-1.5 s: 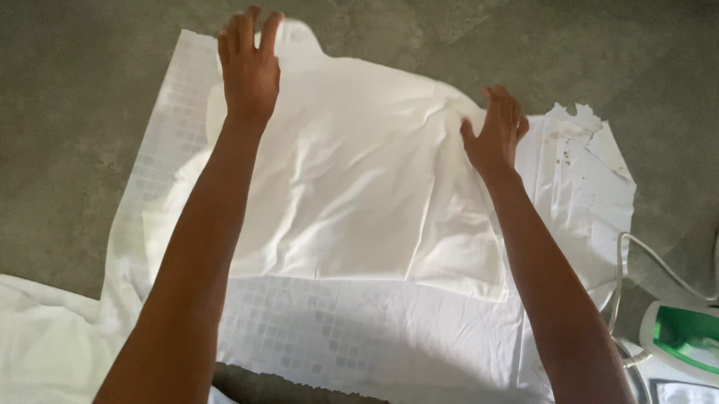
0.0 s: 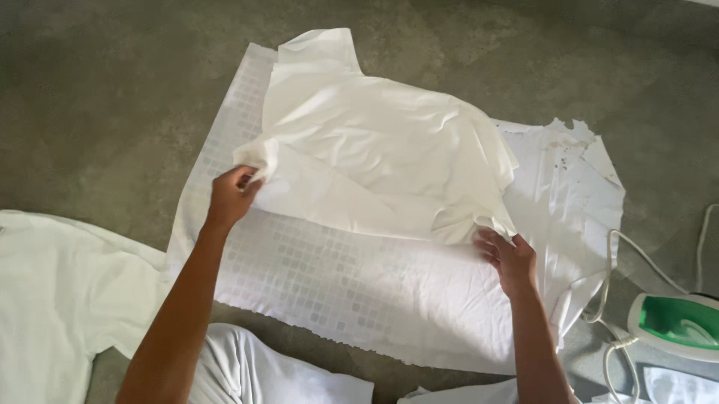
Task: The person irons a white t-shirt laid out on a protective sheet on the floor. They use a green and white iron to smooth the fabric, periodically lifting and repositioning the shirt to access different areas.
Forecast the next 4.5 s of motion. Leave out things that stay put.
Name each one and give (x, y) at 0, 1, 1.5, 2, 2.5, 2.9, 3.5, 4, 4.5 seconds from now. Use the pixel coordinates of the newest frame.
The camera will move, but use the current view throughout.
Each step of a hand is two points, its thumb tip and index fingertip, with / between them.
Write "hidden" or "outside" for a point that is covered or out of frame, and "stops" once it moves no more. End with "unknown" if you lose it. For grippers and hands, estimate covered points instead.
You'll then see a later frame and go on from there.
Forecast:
white t-shirt: (376, 157) (356, 205) (352, 238) (362, 234) (365, 223) (359, 227) (357, 236) (363, 226) (363, 226)
left hand: (263, 181)/(258, 171) (183, 251)/(196, 245) (197, 249)/(173, 267) (274, 127)/(249, 102) (248, 109)/(226, 88) (229, 201)/(199, 192) (219, 253)/(193, 265) (293, 131)/(284, 110) (326, 129)/(324, 104)
right hand: (489, 233)/(499, 233) (524, 308)/(540, 317) (503, 288)/(512, 302) (494, 169)/(502, 166) (528, 163)/(531, 162) (489, 272)/(510, 274) (510, 300)/(530, 314) (488, 181)/(507, 165) (483, 178)/(506, 158)

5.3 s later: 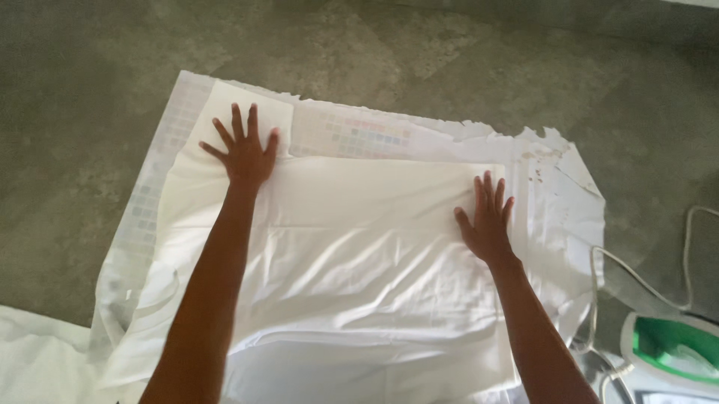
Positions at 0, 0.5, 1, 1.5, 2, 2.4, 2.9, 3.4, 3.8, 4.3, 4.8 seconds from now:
green and white iron: (676, 353) (676, 353) (683, 342) (679, 320) (446, 294) (387, 266) (371, 269) (362, 288) (403, 253) (423, 225) (433, 212)
left hand: (275, 132)/(253, 106) (302, 312)/(283, 271) (304, 322)/(288, 289) (303, 319)/(283, 283) (280, 323)/(254, 292) (249, 303)/(225, 273) (193, 254)/(178, 224) (189, 274)/(172, 246) (187, 284)/(169, 257) stops
right hand: (458, 210)/(477, 178) (511, 327)/(510, 306) (644, 349)/(664, 355) (634, 338)/(670, 334) (423, 302)/(440, 271) (364, 266)/(385, 243) (349, 280)/(372, 255) (343, 305)/(369, 276) (377, 245)/(409, 233) (399, 204)/(433, 205) (410, 187)/(444, 192)

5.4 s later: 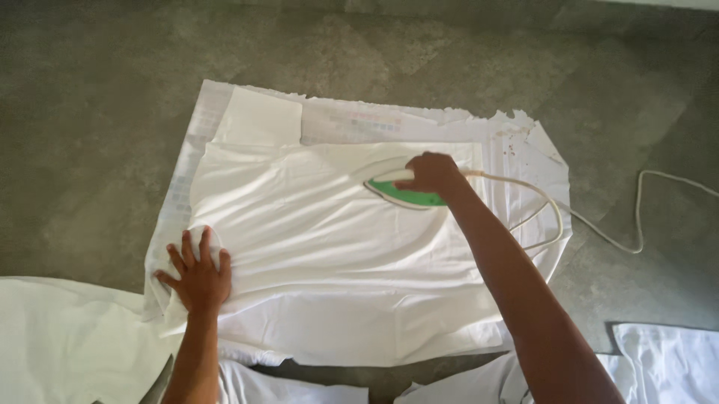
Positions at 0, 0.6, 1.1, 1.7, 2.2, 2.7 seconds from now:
green and white iron: (410, 189) (414, 192) (427, 181) (420, 177) (451, 178) (411, 184)
left hand: (224, 254)/(206, 231) (308, 210)/(292, 164) (311, 213)/(288, 161) (309, 215)/(287, 161) (344, 182)/(343, 153) (357, 199)/(340, 143)
right hand: (387, 185)/(408, 170) (394, 184)/(417, 176) (406, 165)/(430, 160) (403, 175)/(420, 160) (429, 162)/(457, 165) (391, 178)/(413, 169)

